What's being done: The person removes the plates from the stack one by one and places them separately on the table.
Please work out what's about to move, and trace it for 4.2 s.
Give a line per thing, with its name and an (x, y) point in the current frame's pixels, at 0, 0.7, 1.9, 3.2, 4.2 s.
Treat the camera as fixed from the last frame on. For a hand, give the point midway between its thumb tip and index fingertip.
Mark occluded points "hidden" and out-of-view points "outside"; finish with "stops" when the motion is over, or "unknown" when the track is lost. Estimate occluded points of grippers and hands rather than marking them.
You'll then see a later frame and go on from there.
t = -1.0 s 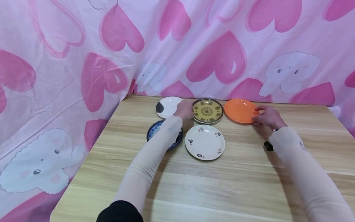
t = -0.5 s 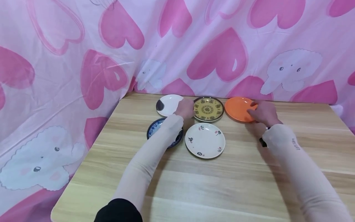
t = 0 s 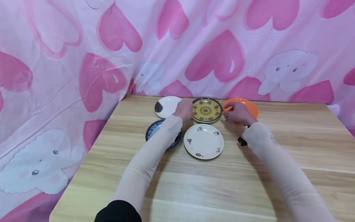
yellow patterned plate with dark rim: (206, 110) (207, 110) (209, 109) (215, 109) (228, 117)
right hand: (225, 112) (222, 112) (222, 112) (230, 111) (245, 118)

